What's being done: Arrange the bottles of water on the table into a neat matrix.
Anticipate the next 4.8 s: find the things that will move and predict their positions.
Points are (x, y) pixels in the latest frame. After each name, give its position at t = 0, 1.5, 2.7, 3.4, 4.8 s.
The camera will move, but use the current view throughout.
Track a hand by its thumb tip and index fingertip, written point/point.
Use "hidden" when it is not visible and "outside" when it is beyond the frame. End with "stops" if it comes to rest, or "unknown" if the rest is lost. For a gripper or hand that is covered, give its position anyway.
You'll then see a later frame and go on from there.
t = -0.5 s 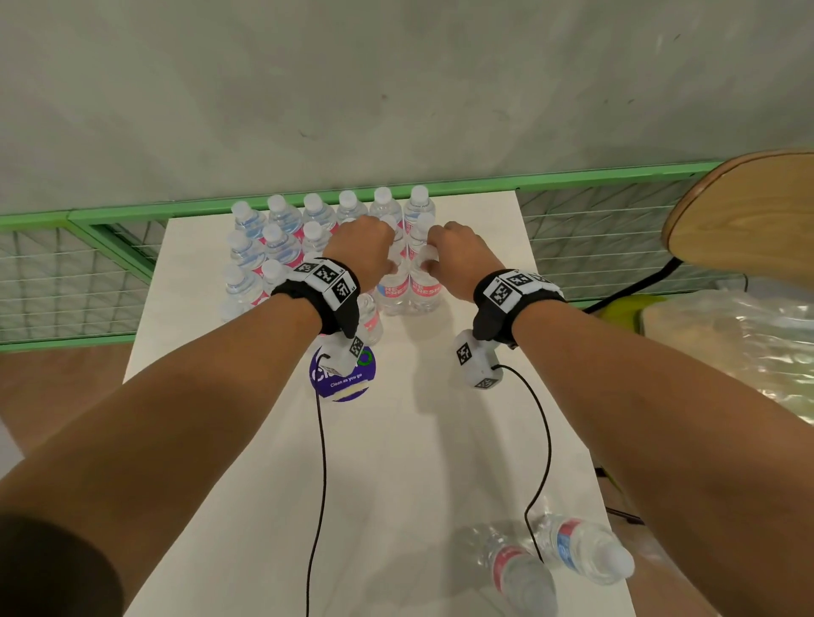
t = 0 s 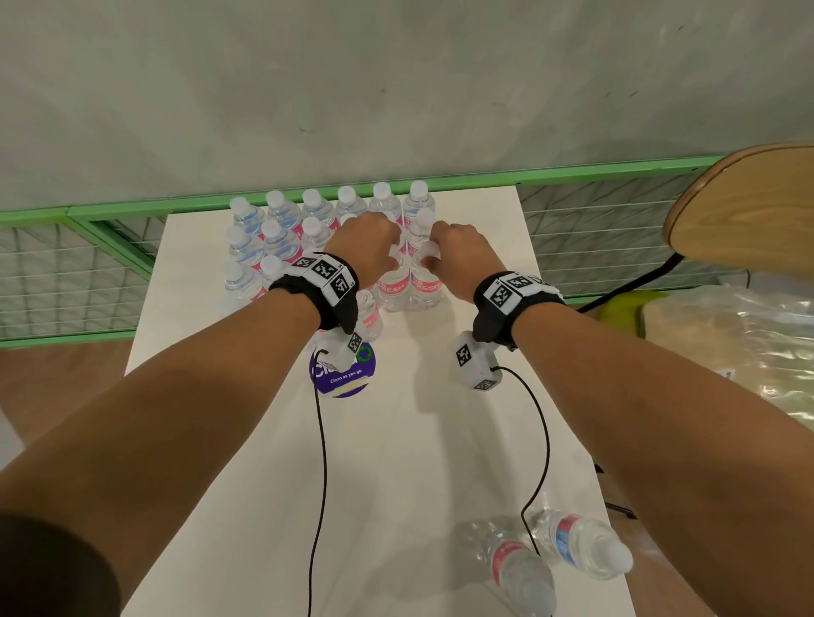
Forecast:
clear water bottle with red and blue label: (393, 279) (391, 262) stops
clear water bottle with red and blue label: (513, 567) (523, 588) (412, 345) (402, 311) (398, 310)
clear water bottle with red and blue label: (579, 541) (587, 565) (446, 343) (431, 310) (431, 309)
left hand: (395, 260)/(391, 243) outside/(559, 586) (415, 344)/(412, 317) (403, 290)/(399, 272) (408, 297)/(394, 271)
right hand: (427, 257)/(439, 247) (603, 588)/(603, 537) (452, 330)/(452, 305) (433, 292)/(434, 275) (433, 298)/(439, 274)

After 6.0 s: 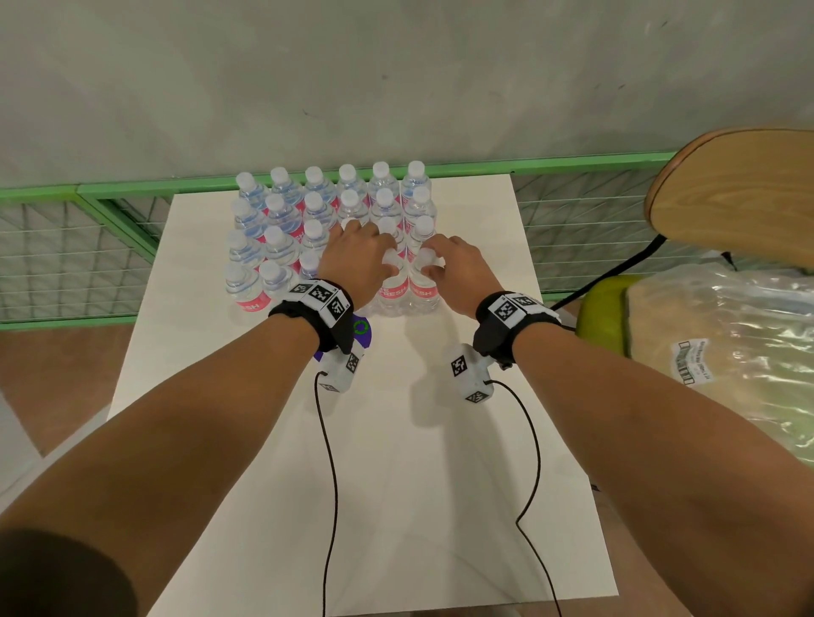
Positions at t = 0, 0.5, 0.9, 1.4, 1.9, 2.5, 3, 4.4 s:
left hand: (395, 265)/(390, 243) (395, 265)/(389, 243) (393, 265)/(388, 244) (393, 266)/(389, 243) (382, 270)/(357, 245) (309, 315)/(227, 308) (298, 307)/(248, 291) (227, 252)/(257, 249)
right hand: (428, 268)/(424, 250) (428, 271)/(437, 253) (429, 266)/(426, 243) (433, 268)/(433, 251) (422, 283)/(448, 250) (392, 318)/(451, 291) (399, 305)/(449, 287) (445, 237)/(423, 242)

